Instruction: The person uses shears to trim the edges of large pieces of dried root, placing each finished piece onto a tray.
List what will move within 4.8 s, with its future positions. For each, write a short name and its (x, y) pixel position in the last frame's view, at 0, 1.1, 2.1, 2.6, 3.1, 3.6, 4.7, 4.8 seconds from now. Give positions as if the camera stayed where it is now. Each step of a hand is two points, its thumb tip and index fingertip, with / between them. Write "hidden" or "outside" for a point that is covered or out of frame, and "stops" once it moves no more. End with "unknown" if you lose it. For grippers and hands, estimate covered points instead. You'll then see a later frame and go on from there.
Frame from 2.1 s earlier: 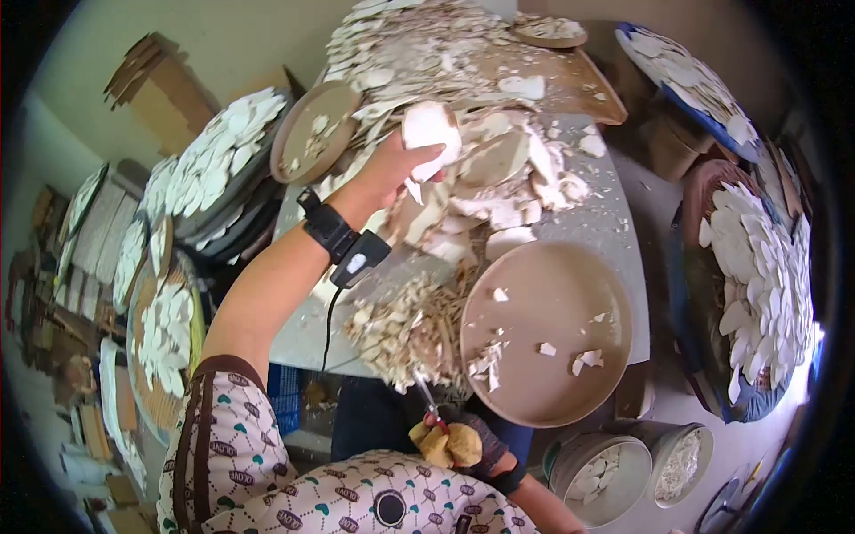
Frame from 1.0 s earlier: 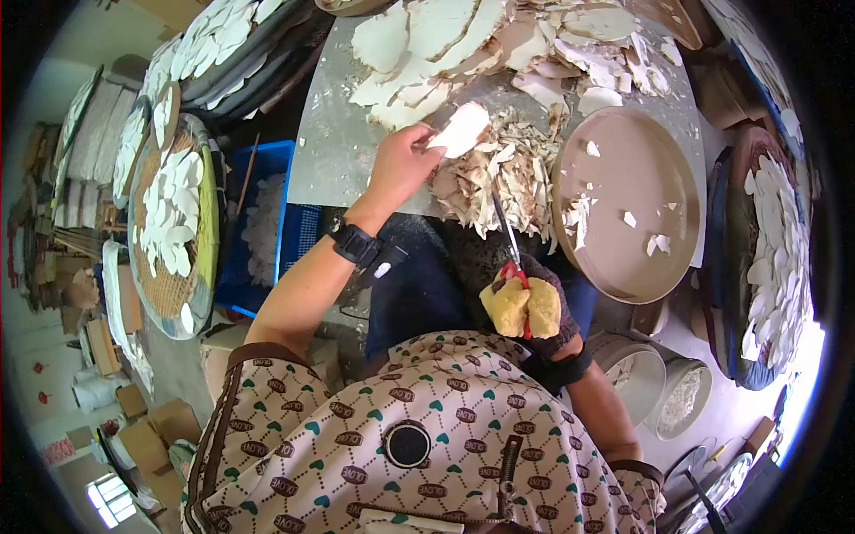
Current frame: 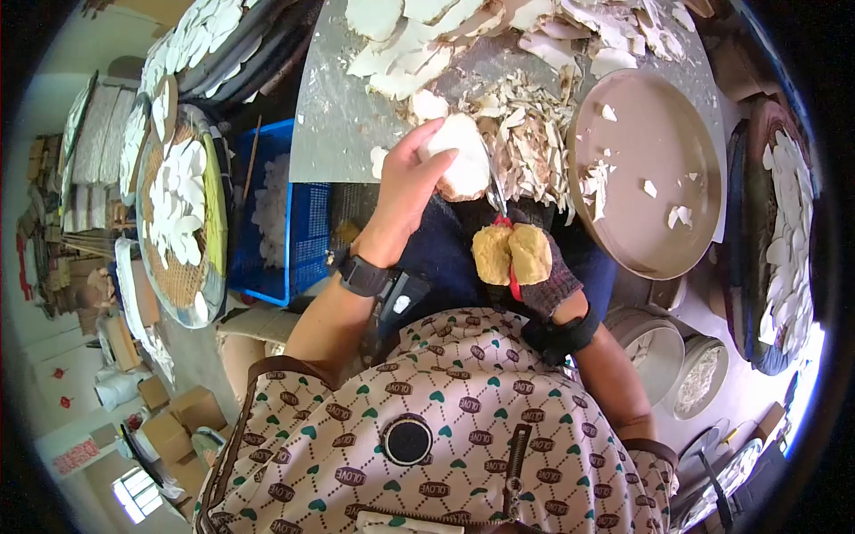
red shears with yellow padded handles: (505, 224) (509, 213) (517, 217) (518, 222) (518, 213) (510, 225) (518, 212) (519, 210)
medium white dried root slice: (457, 158) (473, 169) (461, 140) (472, 154) (481, 170) (466, 153) (479, 170) (478, 162)
left hand: (454, 154)/(445, 125) (476, 174)/(469, 135) (453, 144)/(445, 111) (463, 156)/(463, 128) (472, 166)/(472, 134) (461, 149)/(452, 120) (481, 171)/(482, 139) (475, 157)/(473, 131)
right hand: (500, 251)/(488, 242) (505, 237)/(497, 228) (512, 236)/(501, 237) (508, 246)/(498, 235) (511, 240)/(500, 229) (503, 248)/(494, 246) (509, 234)/(499, 230) (510, 233)/(498, 227)

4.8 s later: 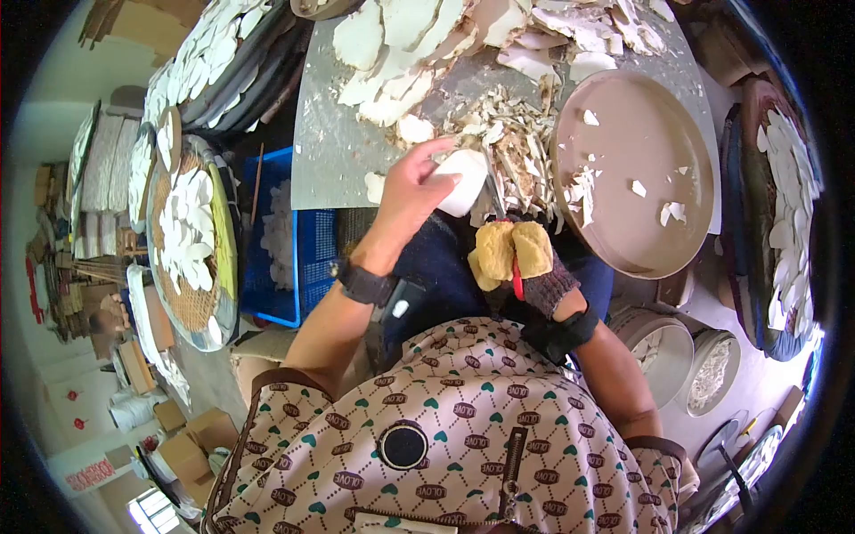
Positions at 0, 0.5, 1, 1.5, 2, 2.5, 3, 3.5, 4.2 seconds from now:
red shears with yellow padded handles: (506, 223) (508, 220) (502, 229) (522, 281) (581, 170) (540, 173) (514, 242) (495, 236) (491, 231)
medium white dried root slice: (461, 182) (461, 179) (449, 167) hidden hidden hidden hidden hidden hidden
small rounded root fragment: (415, 129) (415, 129) (415, 129) (415, 129) (415, 129) (415, 129) (415, 129) (418, 152) (454, 176)
left hand: (457, 177)/(455, 152) (456, 176)/(454, 155) (452, 167)/(439, 136) unknown
right hand: (499, 246)/(488, 241) (510, 241)/(494, 234) (495, 249)/(487, 245) (502, 282)/(490, 266) (564, 170)/(558, 220) (501, 208)/(503, 227) (542, 248)/(509, 252) (500, 260)/(488, 247) (481, 258)/(474, 247)

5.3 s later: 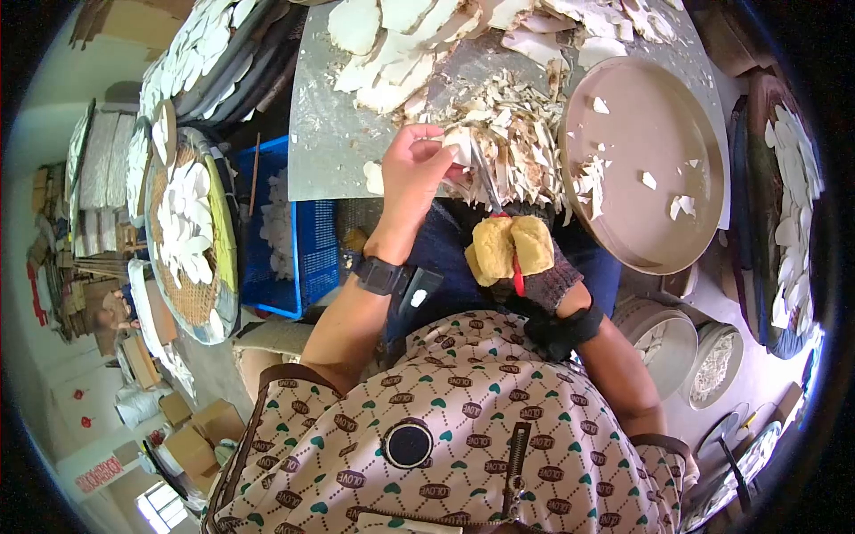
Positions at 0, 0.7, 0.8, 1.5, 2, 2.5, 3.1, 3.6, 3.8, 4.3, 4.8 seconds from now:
red shears with yellow padded handles: (501, 218) (508, 209) (508, 211) (495, 229) (487, 240) (488, 242) (502, 246) (505, 250) (508, 247) (499, 244) (498, 244)
small rounded root fragment: (457, 146) (473, 154) (471, 155) hidden hidden hidden hidden hidden hidden hidden hidden
small irregular root fragment: (374, 176) (374, 176) (374, 176) (374, 176) (358, 166) hidden hidden hidden hidden hidden hidden
left hand: (454, 150)/(446, 134) (470, 152)/(467, 140) (469, 152)/(466, 140) (258, 197)/(248, 186) (358, 180)/(358, 168) (279, 345)/(284, 334) (474, 15)/(470, 8) outside (531, 10)/outside outside outside
right hand: (512, 236)/(490, 231) (508, 232)/(491, 227) (501, 235)/(487, 229) (509, 235)/(489, 241) (491, 263)/(480, 258) (483, 264)/(484, 270) (497, 274)/(489, 262) (502, 280)/(498, 266) (504, 281)/(501, 266) (494, 273)/(489, 264) (496, 274)/(489, 262)

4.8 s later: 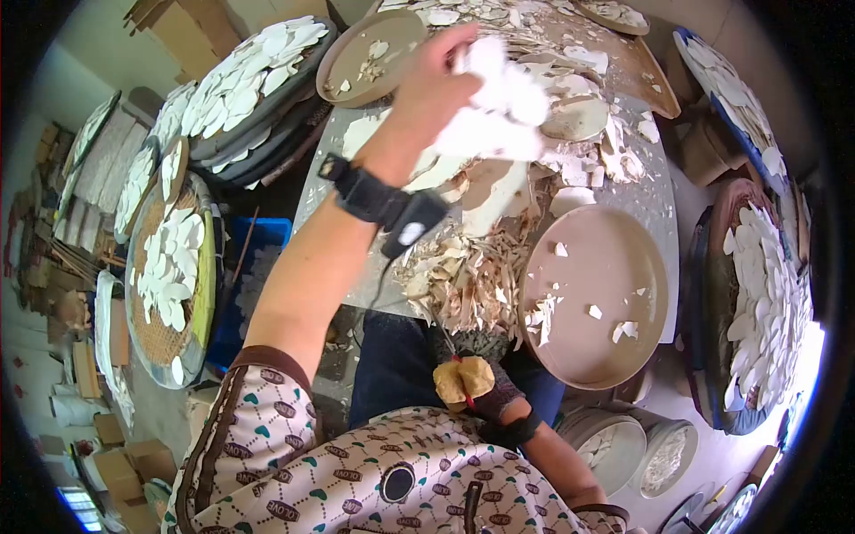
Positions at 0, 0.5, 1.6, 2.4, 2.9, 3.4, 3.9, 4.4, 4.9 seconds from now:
red shears with yellow padded handles: (457, 360) (456, 362) (459, 355) (452, 345) (453, 342) (457, 333) (461, 336) (463, 334) (455, 344)
handful of dried root slices: (508, 88) (417, 195) stops
small jagged dried root slice: hidden (386, 204) (398, 272) (421, 286) (428, 289) (433, 291) (430, 288) (428, 292) (425, 284)
large flat dried root slice: (488, 136) (472, 212) stops
left hand: (478, 87)/(479, 40) (380, 217)/(377, 196) (393, 288)/(383, 257) (407, 287)/(396, 265) (427, 292)/(419, 263) (434, 294)/(428, 264) (427, 292)/(427, 273) (424, 293)/(417, 265) (424, 287)/(421, 260)
right hand: (452, 385)/(447, 375) (451, 390)/(450, 380) (455, 375)/(447, 368) (458, 361)/(443, 352) (446, 362)/(435, 355) (445, 350)/(438, 340) (452, 351)/(443, 347) (467, 346)/(454, 340) (445, 365)/(440, 356)

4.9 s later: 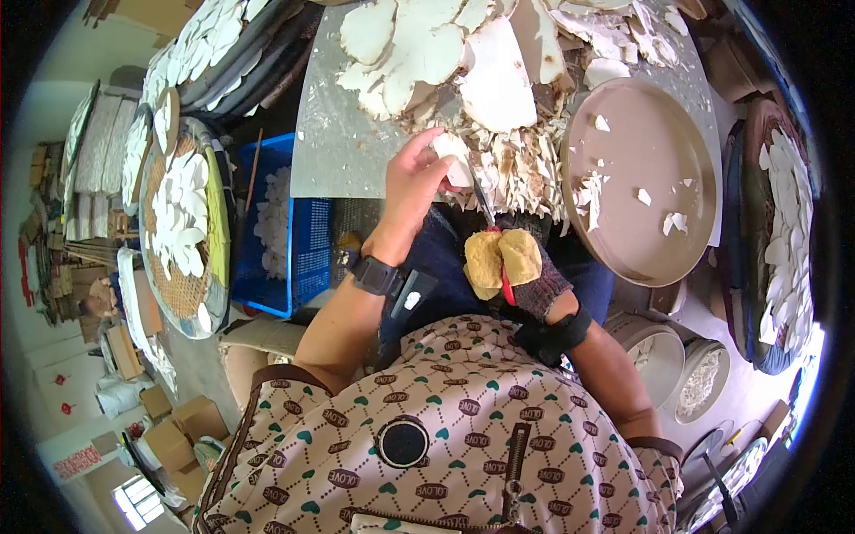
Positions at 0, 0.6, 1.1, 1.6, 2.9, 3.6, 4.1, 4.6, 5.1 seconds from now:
red shears with yellow padded handles: (493, 231) (494, 218) (486, 238) (478, 274) (504, 268) (529, 219) (518, 226) stops
small jagged dried root slice: (453, 159) (467, 171) (349, 187) hidden hidden hidden hidden hidden hidden
large flat dried root slice: (497, 76) (497, 76) (497, 76) (497, 76) (501, 85) (464, 189) (442, 159) stops
left hand: (453, 161)/(445, 133) (466, 170)/(461, 145) (344, 191)/(344, 163) (417, 142)/(420, 126) (469, 100)/(468, 91) (438, 212)/(434, 174) (427, 177)/(396, 135) (432, 168)/(402, 122) (432, 170)/(415, 126)
right hand: (485, 256)/(478, 247) (484, 239)/(475, 233) (486, 266)/(477, 257) (479, 292)/(467, 278) (506, 285)/(496, 273) (547, 235)/(526, 223) (504, 250)/(493, 245) (515, 252)/(502, 245) (508, 253)/(496, 250)

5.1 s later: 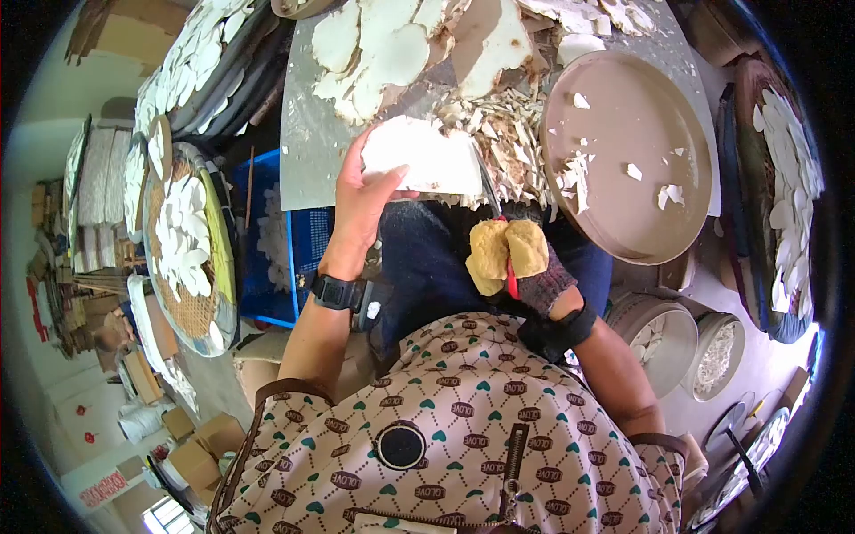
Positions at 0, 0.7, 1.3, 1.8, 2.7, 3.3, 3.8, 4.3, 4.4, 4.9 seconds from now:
red shears with yellow padded handles: (501, 220) (487, 221) (489, 226) (484, 234) (481, 241) (488, 230) (489, 234) (491, 225) (490, 226) (490, 217)
large flat dried root slice: (421, 156) (412, 149) (425, 149) (406, 150) (408, 160) (388, 125) (406, 131) (427, 146) (424, 146) (435, 182)
left hand: (406, 170)/(385, 128) (409, 159)/(361, 132) (428, 159)/(386, 118) (398, 164)/(398, 141) (416, 178)/(414, 164) (398, 142)/(381, 119) (410, 150)/(395, 123) (428, 160)/(416, 131) (426, 162)/(412, 132) (432, 193)/(406, 154)

